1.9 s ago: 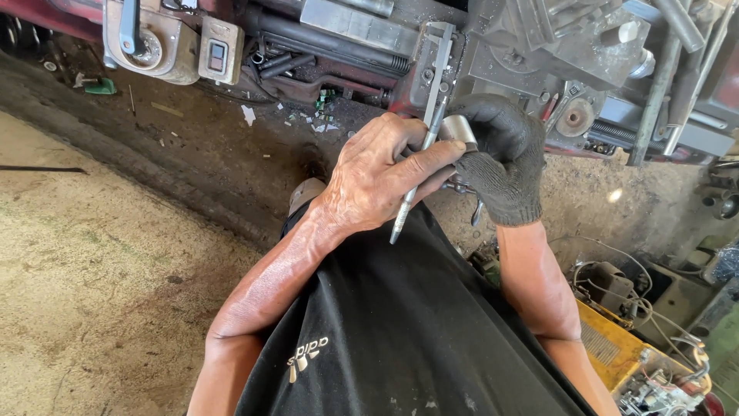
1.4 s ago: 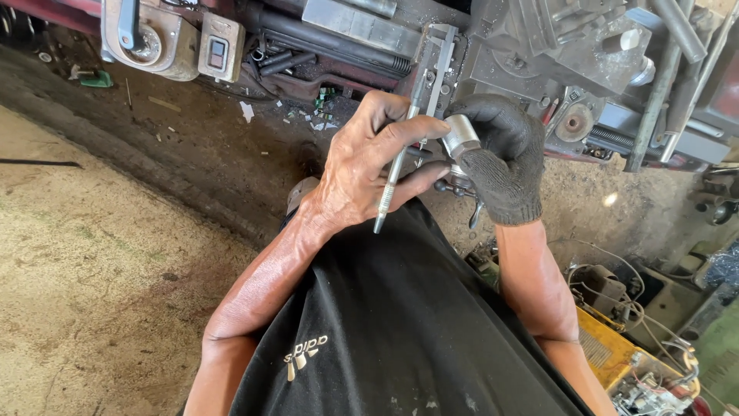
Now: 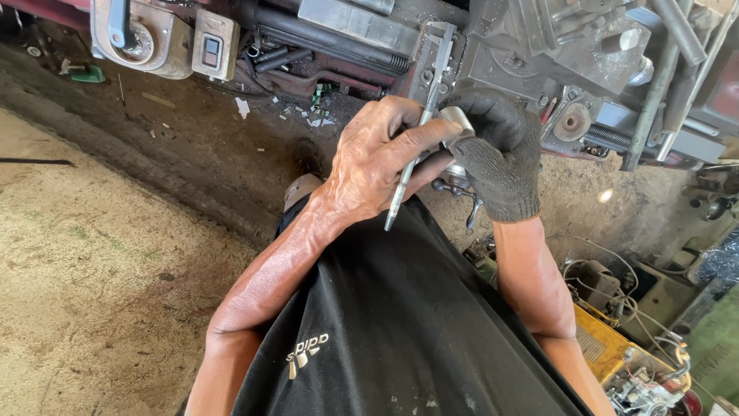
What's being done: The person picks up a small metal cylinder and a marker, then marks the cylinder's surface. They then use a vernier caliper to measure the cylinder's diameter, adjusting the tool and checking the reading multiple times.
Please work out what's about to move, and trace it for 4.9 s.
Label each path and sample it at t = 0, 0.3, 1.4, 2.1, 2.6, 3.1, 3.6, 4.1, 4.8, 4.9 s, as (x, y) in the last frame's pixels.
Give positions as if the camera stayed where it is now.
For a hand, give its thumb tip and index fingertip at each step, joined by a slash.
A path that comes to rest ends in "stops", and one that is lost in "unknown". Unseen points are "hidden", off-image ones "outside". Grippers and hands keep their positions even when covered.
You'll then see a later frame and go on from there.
small shiny metal cylinder: (456, 122) (457, 126) (453, 120) (475, 117) (466, 127) (461, 142) (433, 147) (426, 152) (428, 143) (434, 141)
slim silver marker pen: (410, 165) (402, 164) (408, 167) (380, 159) (347, 153) (325, 143) (316, 119) (326, 126) (367, 184) (353, 186)
left hand: (453, 149)/(453, 123) (449, 152)/(446, 114) (449, 146)/(446, 124) (429, 137)/(424, 101) (392, 119)/(397, 110) (378, 110)/(393, 101) (372, 122)/(378, 115) (372, 135)/(379, 129) (408, 176)/(410, 150) (383, 167)/(402, 141)
right hand: (450, 136)/(448, 106) (453, 133)/(449, 111) (450, 133)/(445, 105) (486, 121)/(473, 93) (462, 134)/(451, 110) (451, 169)/(452, 118) (420, 166)/(428, 124) (437, 176)/(433, 131) (433, 163)/(432, 117) (426, 150)/(432, 124)

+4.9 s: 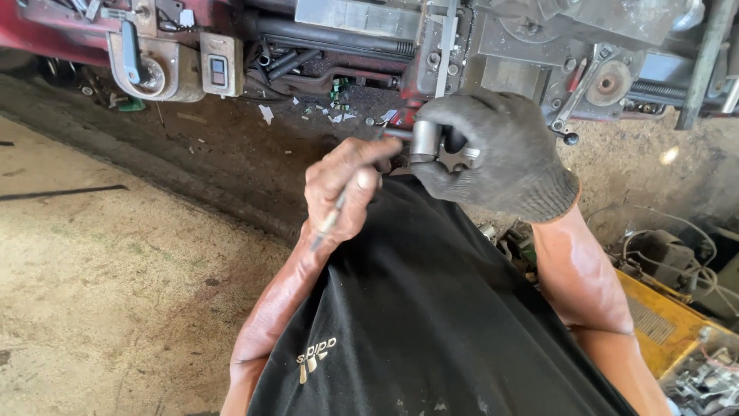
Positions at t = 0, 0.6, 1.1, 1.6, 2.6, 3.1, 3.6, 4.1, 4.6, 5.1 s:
small shiny metal cylinder: (425, 140) (424, 144) (425, 135) (425, 134) (425, 129) (432, 120) (416, 114) (380, 115) (389, 90) (487, 152)
slim silver marker pen: (344, 196) (317, 172) (340, 163) (342, 162) (345, 155) (315, 190) (317, 173) (251, 186) outside outside
left hand: (369, 175)/(392, 143) (394, 163)/(402, 159) (403, 160)/(417, 157) (402, 161)/(413, 159) (397, 152)/(408, 156) (384, 147)/(387, 127) (404, 135)/(387, 119) (360, 137)/(340, 118) outside outside
right hand: (418, 149)/(420, 122) (415, 165)/(424, 120) (409, 160)/(420, 120) (410, 155)/(421, 111) (405, 153)/(419, 105) (423, 133)/(442, 90) (406, 129)/(429, 81) (392, 115)/(389, 100) (392, 115)/(394, 82) (485, 147)/(476, 147)

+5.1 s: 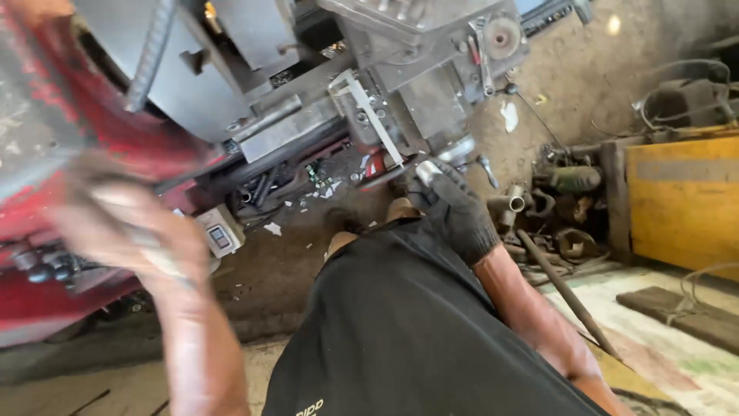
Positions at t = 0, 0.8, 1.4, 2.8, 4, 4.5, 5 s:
small shiny metal cylinder: (428, 172) (529, 119) (528, 85) (304, 310) (301, 311) (301, 309) (302, 301)
slim silver marker pen: (144, 240) (443, 81) (464, 75) hidden hidden hidden hidden
steel vernier caliper: (372, 116) (372, 116) (351, 115) (337, 360) (344, 340) stops
left hand: (108, 181)/(72, 173) (422, 112)/(400, 114) (360, 144)/(348, 147) (350, 351)/(322, 345) (358, 332)/(329, 326) stops
right hand: (424, 171)/(418, 175) (537, 124)/(525, 110) (529, 97)/(527, 65) (309, 306)/(286, 308) (301, 311)/(283, 303) (300, 316)/(291, 302) (305, 311)/(295, 296)

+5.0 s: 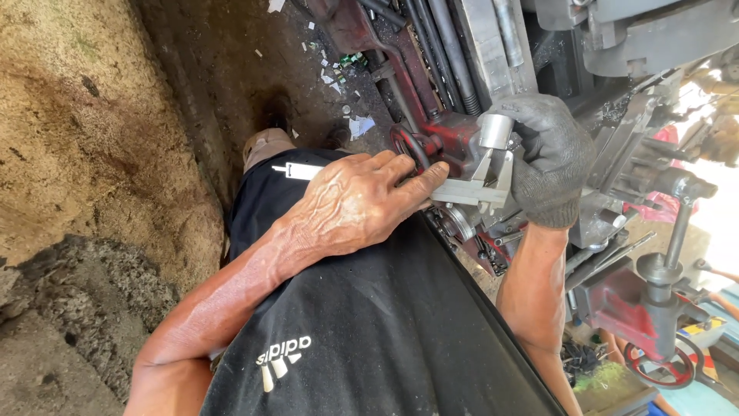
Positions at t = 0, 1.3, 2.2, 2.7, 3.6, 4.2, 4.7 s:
small shiny metal cylinder: (495, 131) (504, 138) (506, 136) (512, 136) (513, 142) stops
right hand: (486, 136)/(491, 117) (489, 147)/(503, 116) (492, 143)/(498, 114) (500, 142)/(509, 112) (502, 153)/(520, 115) (500, 152)/(514, 112) (499, 154)/(510, 119)

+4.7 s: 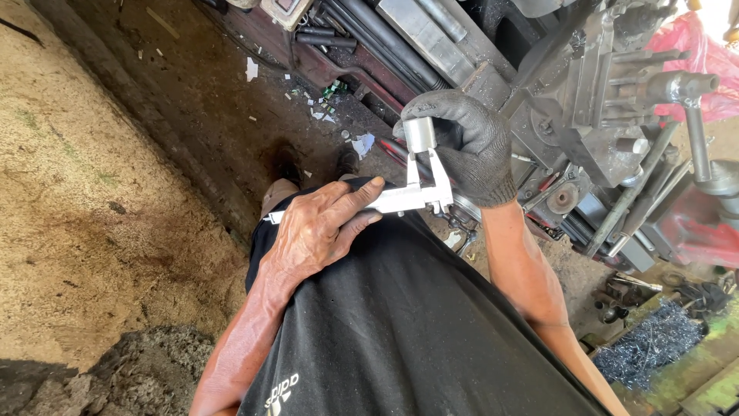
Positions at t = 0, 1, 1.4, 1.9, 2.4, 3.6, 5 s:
right hand: (416, 148)/(411, 113) (407, 144)/(409, 128) (406, 163)/(411, 129) (413, 150)/(416, 125) (410, 148)/(409, 125) (410, 149)/(409, 116) (412, 151)/(406, 127)

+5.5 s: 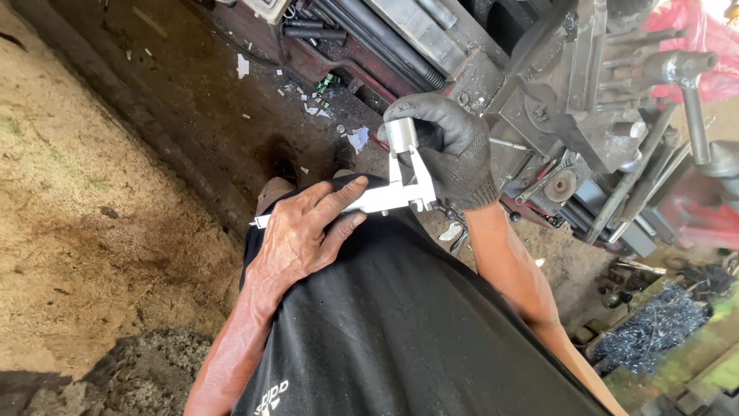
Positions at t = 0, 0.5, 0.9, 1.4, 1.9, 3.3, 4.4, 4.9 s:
small shiny metal cylinder: (401, 134) (406, 132) (404, 130) (407, 130) (389, 138) (345, 161) (362, 135) (365, 142)
steel vernier caliper: (367, 201) (369, 199) (368, 195) (367, 193) (328, 127) (296, 110) (330, 196) (334, 191)
left hand: (359, 212)/(369, 179) (362, 209)/(373, 176) (362, 207)/(371, 175) (361, 205)/(370, 170) (363, 173)/(355, 144) (334, 146)/(340, 142) (342, 202)/(333, 172) (344, 198)/(336, 168)
right hand: (398, 147)/(395, 115) (399, 146)/(400, 108) (400, 143)/(399, 105) (402, 143)/(396, 120) (390, 162)/(387, 114) (357, 174)/(335, 145) (388, 137)/(363, 105) (381, 150)/(364, 116)

